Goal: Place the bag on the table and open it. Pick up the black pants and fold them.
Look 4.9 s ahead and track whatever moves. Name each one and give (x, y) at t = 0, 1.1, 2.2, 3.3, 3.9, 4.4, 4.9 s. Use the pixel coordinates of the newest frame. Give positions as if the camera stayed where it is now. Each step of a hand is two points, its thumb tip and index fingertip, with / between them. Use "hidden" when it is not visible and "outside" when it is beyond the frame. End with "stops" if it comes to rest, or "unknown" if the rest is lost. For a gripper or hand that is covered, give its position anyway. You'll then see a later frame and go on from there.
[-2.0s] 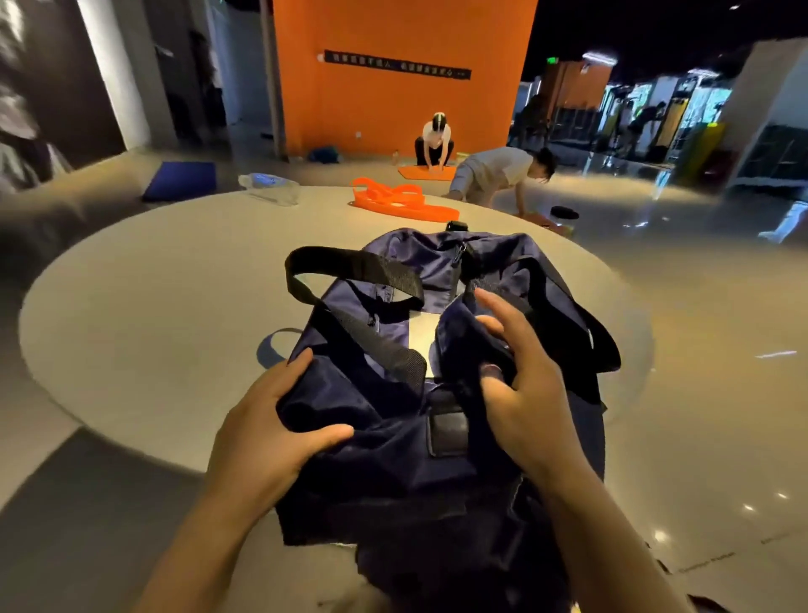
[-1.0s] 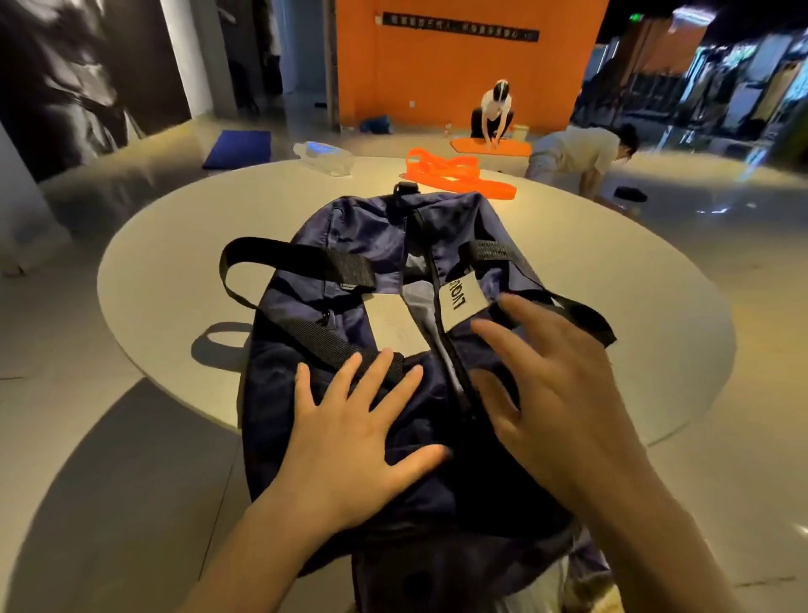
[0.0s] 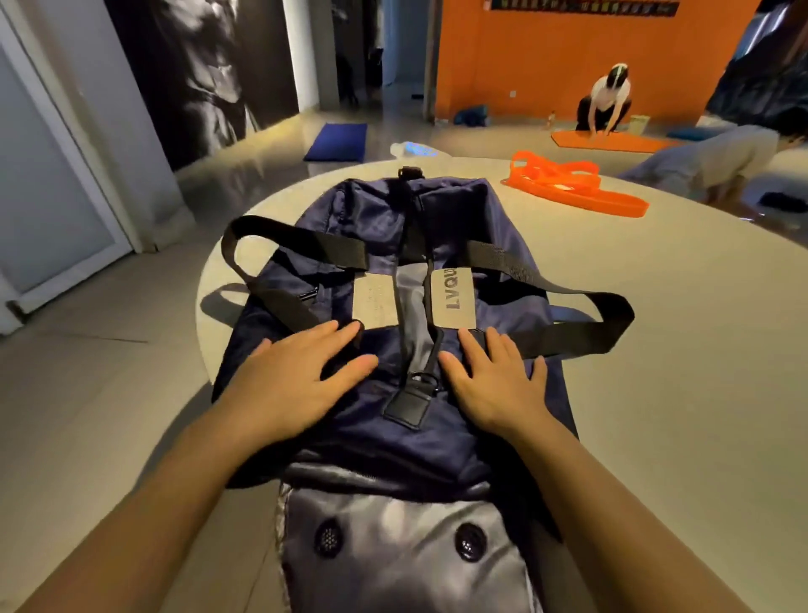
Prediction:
navy duffel bag: (404, 348) (350, 260) (352, 216) hidden hidden hidden hidden
left hand: (383, 356)/(369, 305) (405, 309)/(387, 264) (386, 293)/(381, 265) outside outside outside outside
right hand: (443, 349)/(460, 321) (432, 343)/(436, 309) (420, 350)/(428, 344) outside outside outside outside

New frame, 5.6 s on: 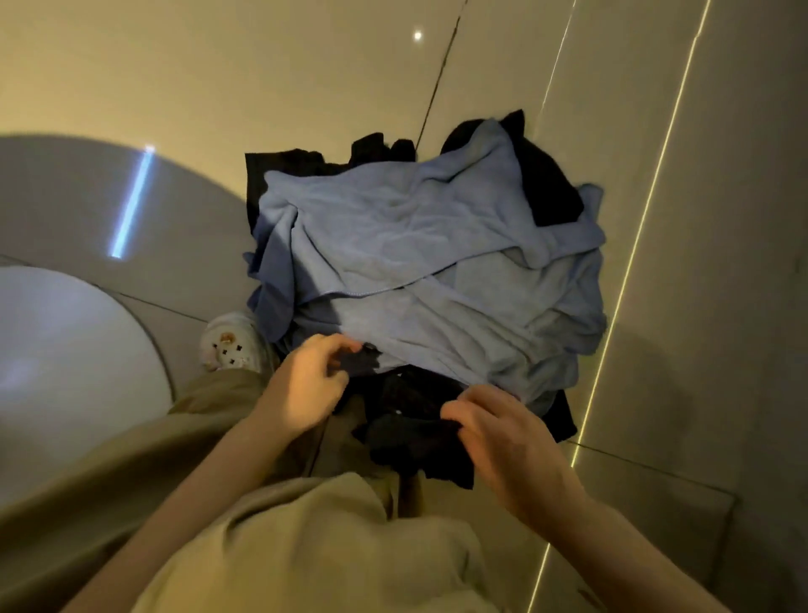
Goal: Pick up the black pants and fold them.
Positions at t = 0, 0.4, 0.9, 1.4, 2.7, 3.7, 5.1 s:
black pants: (410, 423) (486, 290) (560, 243) (479, 273) (470, 279) (502, 261) hidden
left hand: (337, 373)/(358, 347) (354, 348)/(365, 307) (282, 345)/(298, 324) (260, 235)/(263, 230) (281, 206)/(267, 206) unknown
right hand: (454, 430)/(437, 416) (715, 360)/(778, 345) unknown

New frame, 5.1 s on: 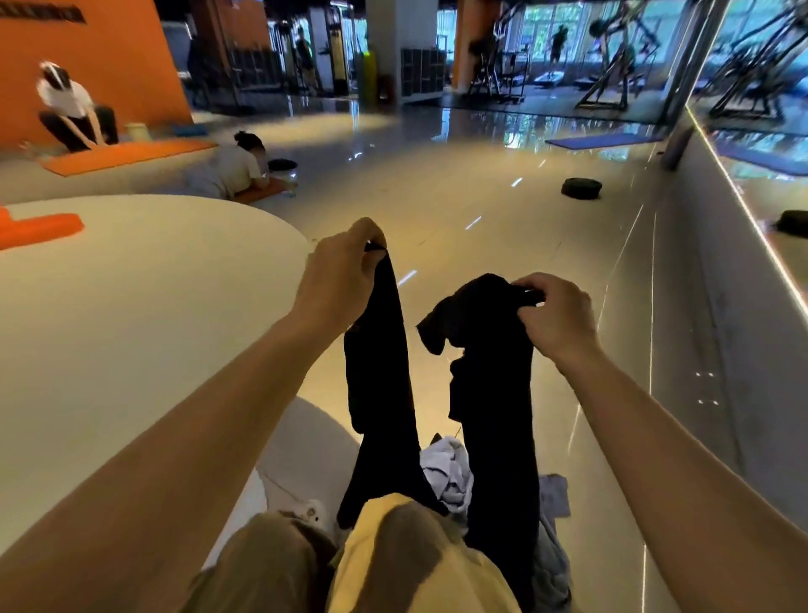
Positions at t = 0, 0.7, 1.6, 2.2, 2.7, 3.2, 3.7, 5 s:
black pants: (467, 423) outside outside outside outside (28, 329) stops
left hand: (375, 243)/(378, 234) outside (21, 453)/(27, 374) outside outside (380, 415)/(389, 408) (421, 458)/(423, 457) (422, 499)/(420, 492)
right hand: (526, 306)/(509, 284) outside (85, 433)/(176, 337) (33, 339)/(43, 292) (131, 361)/(143, 326) (432, 389)/(437, 351) (512, 561)/(522, 551) (502, 520)/(511, 521)

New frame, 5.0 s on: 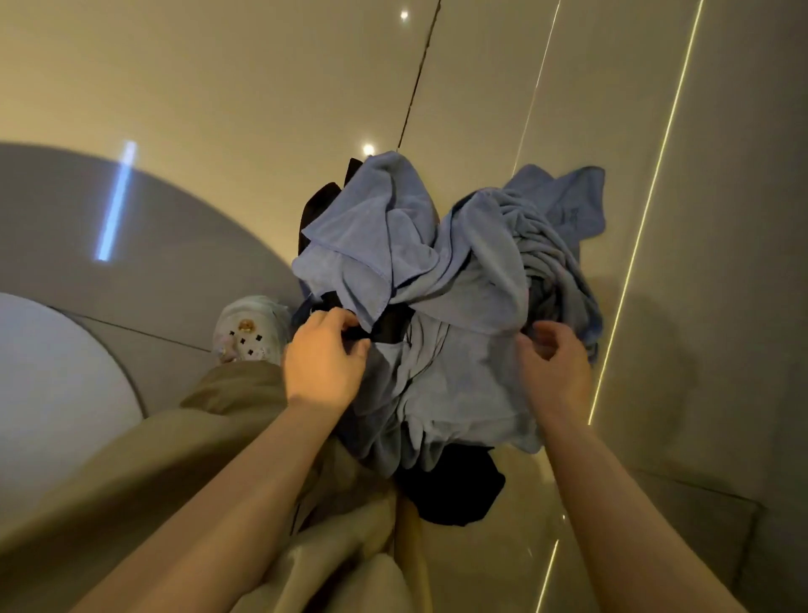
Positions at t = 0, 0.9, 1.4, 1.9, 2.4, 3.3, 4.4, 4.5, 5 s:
black pants: (452, 484) (439, 489) (506, 506) (557, 585) outside hidden hidden hidden hidden
left hand: (362, 336)/(356, 321) (353, 354)/(347, 355) (309, 378)/(308, 384) (201, 452)/(202, 478) outside unknown
right hand: (520, 331)/(534, 320) (455, 505)/(457, 498) (530, 511)/(537, 512) (644, 611)/(653, 606) outside unknown

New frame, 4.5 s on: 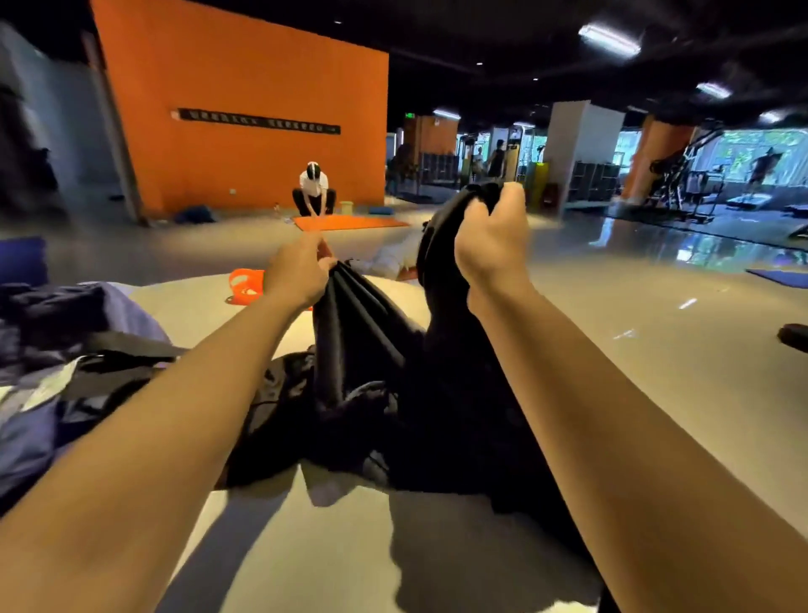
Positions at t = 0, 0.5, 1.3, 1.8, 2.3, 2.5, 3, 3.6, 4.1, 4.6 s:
black pants: (442, 392) (401, 442) (392, 473) (337, 428) (312, 412) (308, 409) (324, 407) (344, 363) (355, 370) (369, 449)
left hand: (330, 255)/(325, 258) (172, 308)/(185, 312) (343, 503)/(337, 438) (296, 465)/(279, 439) (288, 473)/(278, 473) (282, 470)/(277, 485) (306, 453)/(292, 411) (318, 384)/(291, 347) (305, 391)/(302, 367) (280, 531)/(257, 458)
right hand: (483, 198)/(477, 195) (200, 341)/(212, 338) (433, 511)/(454, 446) (378, 431)/(386, 388) (366, 413)/(375, 374) (367, 410)/(376, 372) (368, 419)/(378, 357) (379, 360)/(375, 329) (415, 363)/(402, 348) (396, 456)/(403, 408)

